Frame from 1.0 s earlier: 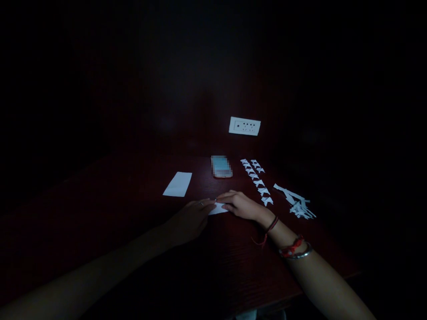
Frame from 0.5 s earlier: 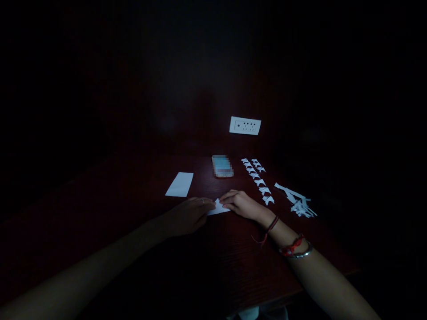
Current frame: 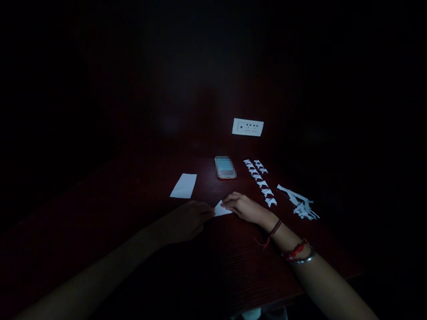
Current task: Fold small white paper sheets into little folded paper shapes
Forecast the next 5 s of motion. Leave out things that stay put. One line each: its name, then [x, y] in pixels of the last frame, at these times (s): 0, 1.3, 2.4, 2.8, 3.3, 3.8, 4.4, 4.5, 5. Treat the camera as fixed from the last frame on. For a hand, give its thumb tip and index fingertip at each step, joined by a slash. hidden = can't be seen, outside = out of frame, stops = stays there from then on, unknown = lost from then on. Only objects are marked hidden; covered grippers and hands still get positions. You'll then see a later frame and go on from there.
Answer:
small white folded paper: [221, 210] [221, 216] [220, 216] [219, 216] [217, 218] [219, 216] stops
left hand: [204, 224]/[219, 217] [210, 224]/[221, 217] [207, 227]/[223, 220] [203, 230]/[221, 221] [203, 232]/[219, 224] [206, 230]/[222, 224] [205, 235]/[222, 224] stops
right hand: [228, 208]/[220, 208] [233, 212]/[230, 209] [225, 207]/[224, 212] [225, 211]/[224, 213] [229, 222]/[225, 219] [223, 213]/[222, 206] [224, 213]/[223, 209] [224, 213]/[222, 209] [226, 209]/[222, 210]

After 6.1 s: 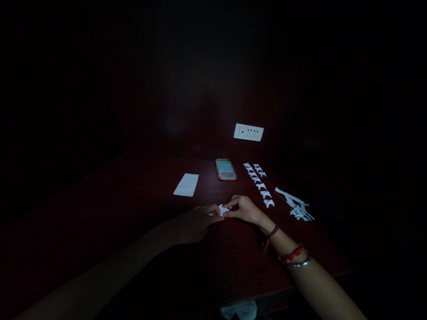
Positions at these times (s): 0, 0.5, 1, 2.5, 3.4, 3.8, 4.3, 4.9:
left hand: [203, 227]/[227, 220] [204, 225]/[228, 221] [203, 226]/[227, 220] [203, 224]/[225, 218] [204, 224]/[226, 218] [206, 224]/[227, 218] [209, 225]/[229, 221] [212, 221]/[228, 219]
right hand: [225, 216]/[222, 208] [228, 213]/[224, 206] [231, 209]/[229, 204] [225, 208]/[222, 206] [227, 209]/[227, 209] stops

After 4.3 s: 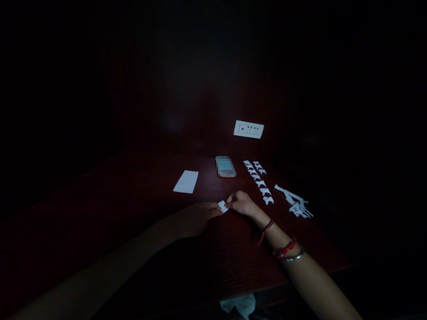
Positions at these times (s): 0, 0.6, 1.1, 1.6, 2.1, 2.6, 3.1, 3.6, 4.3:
left hand: [208, 221]/[227, 217] [211, 217]/[227, 215] [212, 217]/[224, 219] [198, 202]/[208, 200] [212, 213]/[220, 209] [210, 216]/[221, 212] [207, 216]/[220, 212] [216, 214]/[217, 213] [210, 215]/[221, 212]

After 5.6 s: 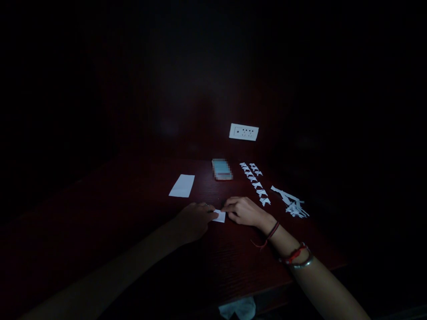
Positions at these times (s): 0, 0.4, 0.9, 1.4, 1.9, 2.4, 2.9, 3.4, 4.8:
small white folded paper: [220, 216] [219, 216] [220, 216] [219, 217] [219, 209] [204, 201] [220, 202] [219, 205] [215, 204]
left hand: [205, 223]/[220, 218] [208, 220]/[219, 219] [214, 215]/[216, 209] [216, 214]/[216, 208] [216, 202]/[218, 205] [200, 193]/[200, 198] [213, 203]/[214, 204] [212, 203]/[212, 207] [208, 200]/[213, 192]
right hand: [230, 213]/[221, 213] [235, 210]/[227, 209] [223, 214]/[221, 212] [222, 211]/[221, 212] [222, 204]/[220, 205] [232, 198]/[230, 200] [226, 197]/[226, 200] [224, 202]/[223, 194] [221, 211]/[218, 204]

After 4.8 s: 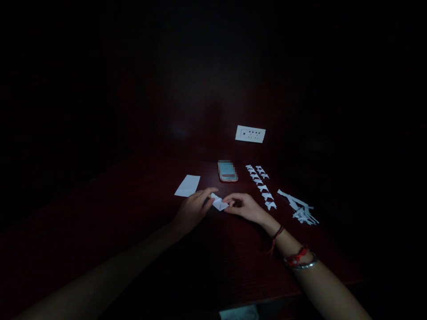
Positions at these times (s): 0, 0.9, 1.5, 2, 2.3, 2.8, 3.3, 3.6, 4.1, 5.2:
small white folded paper: [220, 204] [224, 209] stops
left hand: [213, 199]/[218, 192] [216, 209]/[216, 207] [216, 209]/[220, 206] [207, 212]/[213, 218] [210, 215]/[215, 218] [220, 223]/[223, 223] [219, 222]/[221, 225] [217, 219]/[220, 201] [218, 218]/[223, 192] [220, 220]/[227, 206]
right hand: [225, 211]/[223, 204] [233, 206]/[228, 197] [232, 205]/[228, 204] [238, 209]/[235, 214] [233, 213]/[227, 206] [233, 210]/[229, 197] [230, 213]/[226, 203] [232, 204]/[231, 192] [230, 203]/[230, 190] [234, 200]/[233, 193]

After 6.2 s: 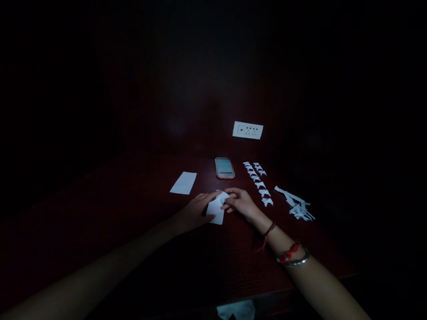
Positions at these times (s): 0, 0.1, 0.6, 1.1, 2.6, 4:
left hand: [217, 216]/[221, 192] [216, 215]/[220, 190] [215, 215]/[220, 189] [214, 214]/[219, 202] [214, 200]/[215, 201] [214, 206]/[214, 199]
right hand: [226, 200]/[223, 193] [226, 200]/[224, 192] [224, 202]/[221, 194] [222, 203]/[219, 201] stops

